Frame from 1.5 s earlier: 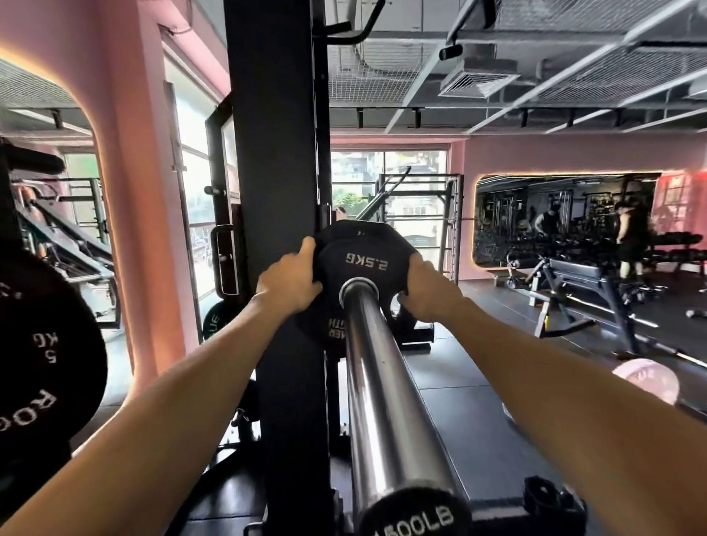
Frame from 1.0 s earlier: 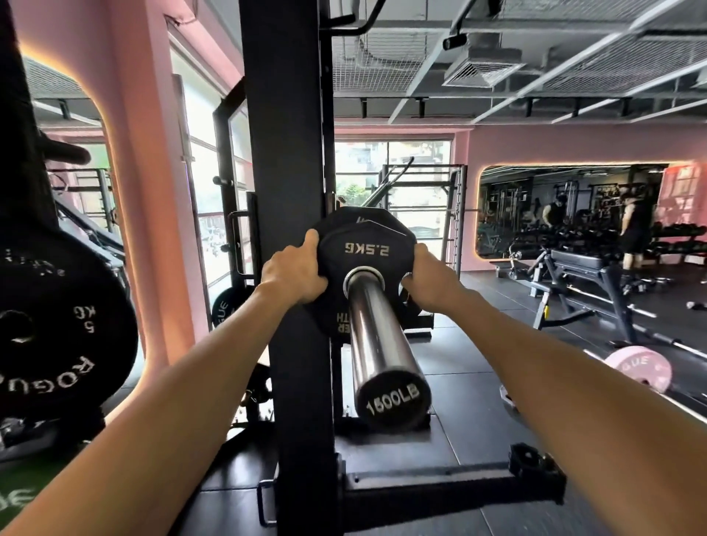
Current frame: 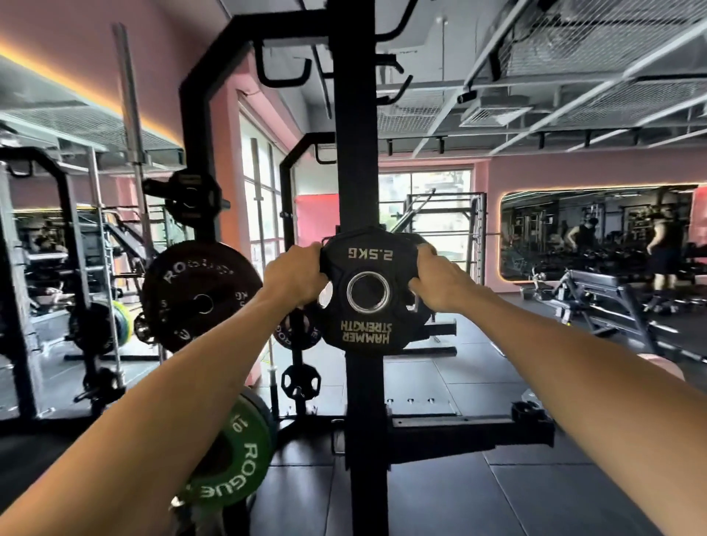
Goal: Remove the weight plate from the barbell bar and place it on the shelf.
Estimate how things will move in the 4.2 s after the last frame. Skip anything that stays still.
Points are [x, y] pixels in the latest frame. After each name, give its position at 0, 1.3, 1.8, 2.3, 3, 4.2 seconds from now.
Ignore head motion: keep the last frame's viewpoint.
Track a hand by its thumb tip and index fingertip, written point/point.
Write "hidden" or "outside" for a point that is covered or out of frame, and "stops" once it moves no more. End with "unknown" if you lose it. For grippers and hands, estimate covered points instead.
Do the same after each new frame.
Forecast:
black 2.5 kg Hammer Strength plate: [368, 292] [109, 271] [129, 214] [154, 187] [190, 195] [187, 196]
left hand: [315, 272]/[312, 257] [75, 257]/[82, 241] [98, 199]/[101, 191] [129, 176]/[131, 167] [167, 185]/[165, 177] [168, 256]/[163, 241]
right hand: [405, 279]/[412, 262] [141, 263]/[153, 252] [159, 208]/[166, 199] [177, 185]/[181, 179] [211, 187]/[213, 168] [207, 256]/[223, 236]

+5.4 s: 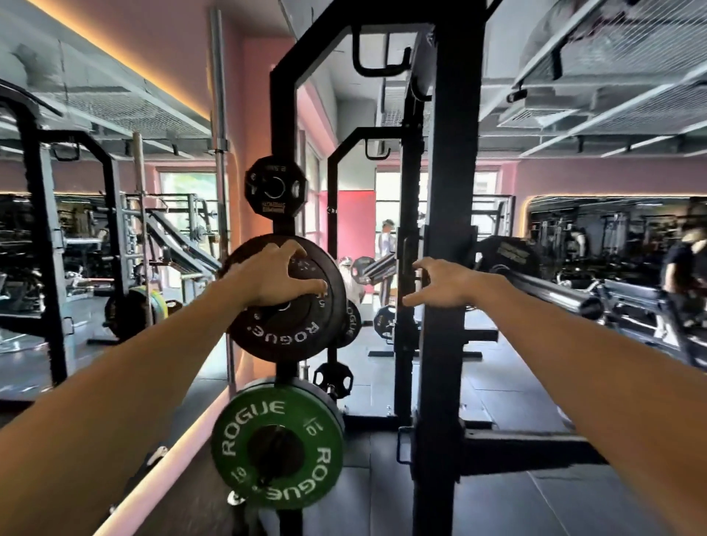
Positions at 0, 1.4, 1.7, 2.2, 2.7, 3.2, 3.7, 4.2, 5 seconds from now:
black 5 kg Hammer Strength plate: [506, 269] [506, 269] [506, 269] [499, 274] [519, 282] [573, 302] [596, 320] [462, 323] [258, 299]
left hand: [332, 286]/[310, 257] [496, 272]/[478, 253] [482, 264]/[473, 238] [470, 257]/[467, 250] [481, 265]/[479, 259] [518, 281]/[518, 273] [529, 287]/[527, 276] [390, 287]/[391, 272] [198, 266]/[199, 259]
right hand: [405, 299]/[417, 260] [577, 289]/[580, 274] [534, 280]/[543, 267] [525, 275]/[530, 264] [549, 278]/[553, 268] [613, 293]/[618, 281] [645, 306]/[651, 289] [509, 307]/[520, 289] [310, 284]/[319, 271]

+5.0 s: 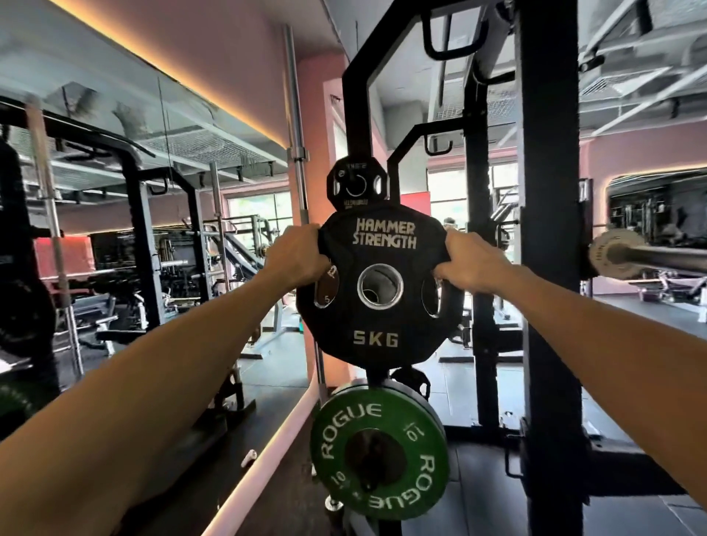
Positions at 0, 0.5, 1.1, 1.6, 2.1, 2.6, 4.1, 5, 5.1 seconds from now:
black 5 kg Hammer Strength plate: [380, 286] [345, 289] [350, 312] [362, 309] [367, 302] stops
left hand: [318, 256]/[317, 250] [297, 267]/[298, 264] [315, 297]/[320, 290] [335, 297]/[330, 286] [343, 293]/[335, 281] [344, 295]/[335, 281] [464, 305]/[425, 284] outside outside
right hand: [432, 268]/[440, 253] [386, 274]/[392, 261] [381, 302]/[387, 291] [388, 302]/[397, 288] [389, 291]/[400, 274] [385, 293]/[396, 276] [544, 321]/[542, 274] outside outside

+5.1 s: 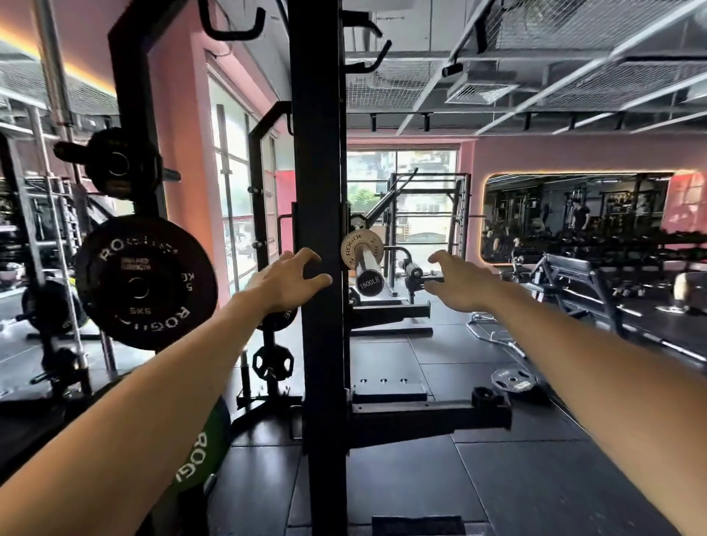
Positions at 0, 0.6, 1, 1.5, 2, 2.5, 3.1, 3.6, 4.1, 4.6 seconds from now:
small white Rogue plate: [362, 250] [362, 250] [363, 250] [364, 254] [369, 275] [312, 282] [29, 294] outside outside [38, 172]
left hand: [332, 274]/[318, 258] [337, 250]/[329, 242] [347, 244]/[344, 242] [343, 250]/[343, 250] [339, 266]/[342, 265] [261, 266]/[269, 258] outside outside outside [14, 161]/[22, 156]
right hand: [425, 280]/[431, 255] [397, 251]/[399, 246] [379, 247]/[380, 242] [379, 245]/[381, 248] [394, 264]/[395, 268] [340, 269]/[348, 271] [66, 282]/[90, 277] outside/[15, 278] [24, 238]/[39, 237] [58, 166]/[73, 169]

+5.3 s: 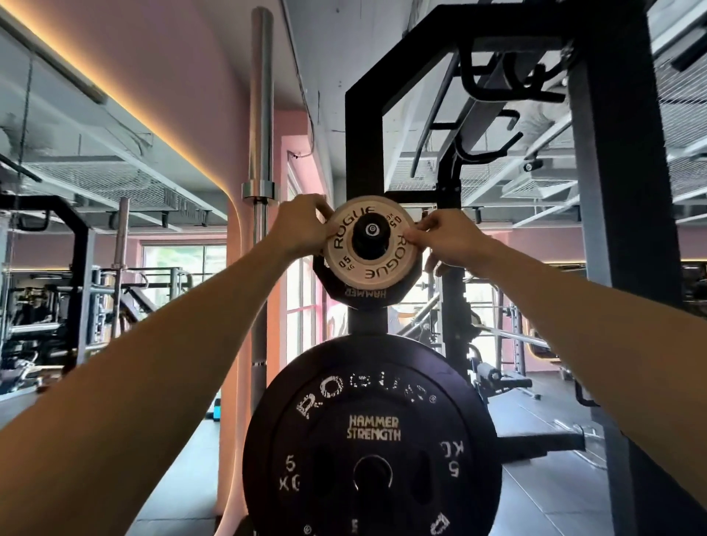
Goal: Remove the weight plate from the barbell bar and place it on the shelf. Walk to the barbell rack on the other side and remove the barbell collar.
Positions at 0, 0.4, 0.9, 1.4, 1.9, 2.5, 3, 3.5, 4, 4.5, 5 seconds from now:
small white Rogue plate: [371, 242] [368, 252] [370, 255] [366, 255] hidden hidden hidden hidden hidden hidden hidden
left hand: [339, 226]/[330, 220] [338, 244]/[328, 236] [350, 275]/[336, 242] [569, 508]/[526, 475] unknown
right hand: [404, 233]/[412, 240] [396, 247]/[412, 255] [404, 286]/[416, 286] [561, 488]/[580, 490] unknown

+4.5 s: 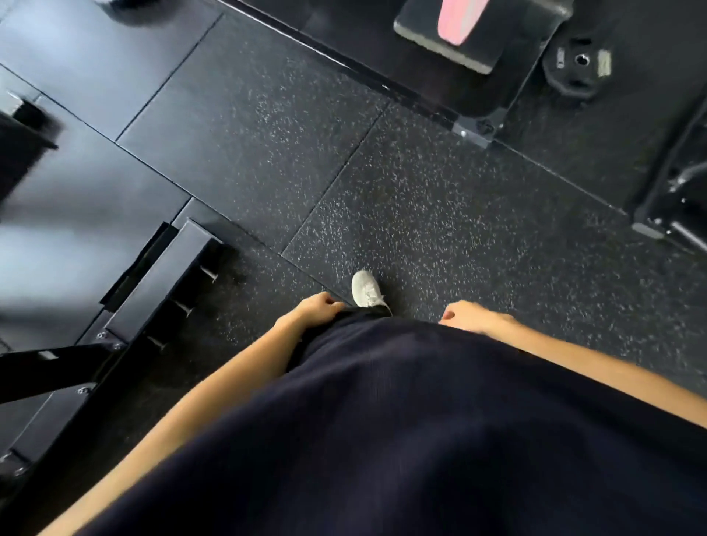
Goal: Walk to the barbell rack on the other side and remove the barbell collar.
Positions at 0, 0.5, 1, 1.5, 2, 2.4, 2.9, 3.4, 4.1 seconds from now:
left hand: [345, 307]/[336, 310] [280, 162]/[275, 172] [184, 33]/[190, 42] outside outside outside outside outside outside
right hand: [439, 326]/[443, 330] [359, 132]/[365, 138] outside outside outside outside outside outside outside

